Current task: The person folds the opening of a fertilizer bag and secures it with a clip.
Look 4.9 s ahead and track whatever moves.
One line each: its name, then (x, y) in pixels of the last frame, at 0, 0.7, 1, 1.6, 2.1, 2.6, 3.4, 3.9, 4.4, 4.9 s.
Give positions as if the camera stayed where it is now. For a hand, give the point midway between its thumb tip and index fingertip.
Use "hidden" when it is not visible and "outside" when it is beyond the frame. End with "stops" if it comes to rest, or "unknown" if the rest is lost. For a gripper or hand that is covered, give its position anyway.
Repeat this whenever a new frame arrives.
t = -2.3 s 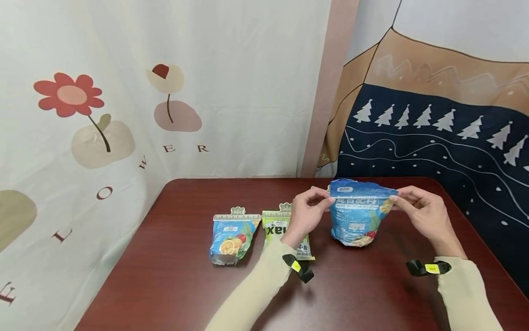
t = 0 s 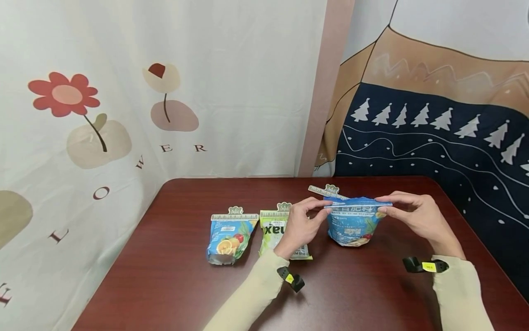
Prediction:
left hand: (325, 206) (325, 210) (327, 209) (345, 208) (352, 208) (350, 210) (346, 212) (342, 211) (337, 209) (335, 209)
right hand: (373, 203) (373, 208) (371, 207) (359, 209) (355, 209) (355, 209) (358, 209) (362, 208) stops

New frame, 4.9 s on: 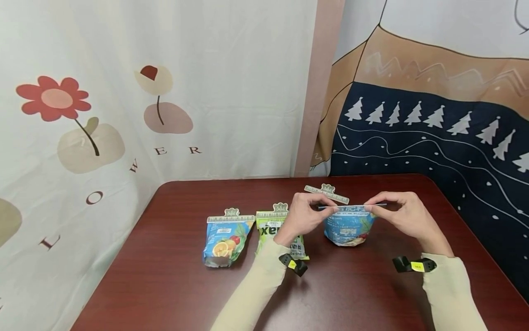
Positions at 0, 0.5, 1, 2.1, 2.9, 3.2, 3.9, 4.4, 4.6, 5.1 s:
left hand: (331, 209) (326, 209) (320, 209) (319, 204) (315, 188) (318, 185) (326, 195) (323, 192) stops
right hand: (360, 206) (363, 206) (368, 205) stops

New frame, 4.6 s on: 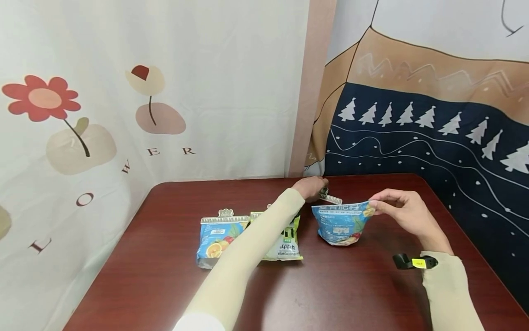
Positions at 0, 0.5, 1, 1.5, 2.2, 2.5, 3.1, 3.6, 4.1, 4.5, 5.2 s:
long piano-key pattern bag clip: (323, 195) (323, 196) (321, 193) (318, 192) (316, 189) (315, 186) (316, 185) (321, 192) (330, 197) (339, 200) (346, 203)
left hand: (316, 191) (315, 190) (313, 191) (309, 189) (304, 184) (303, 181) (303, 180) (308, 185) (315, 190) (327, 194) (337, 199)

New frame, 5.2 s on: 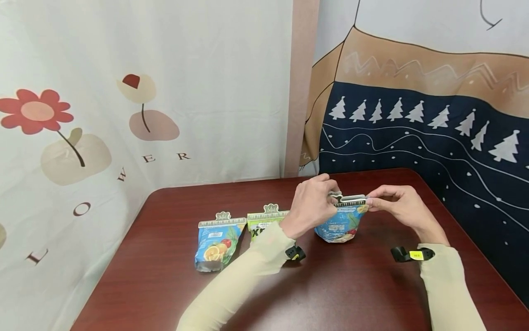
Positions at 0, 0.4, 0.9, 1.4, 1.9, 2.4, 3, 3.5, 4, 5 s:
blue fertilizer bag: (339, 223) (339, 224) (340, 224) (339, 224) (337, 223) (336, 222) (335, 219) (334, 216) (331, 222) (331, 235)
long piano-key pattern bag clip: (337, 200) (339, 201) (342, 201) (340, 202) (338, 203) (337, 201) (335, 196) (332, 190) (329, 192) (326, 209)
left hand: (329, 196) (332, 197) (336, 198) (336, 200) (318, 204) (307, 207) (304, 201) (303, 196) (301, 198) (300, 215)
right hand: (360, 200) (362, 201) (364, 203) (360, 203) (360, 202) (359, 201) (355, 197) (354, 190) (348, 193) (342, 211)

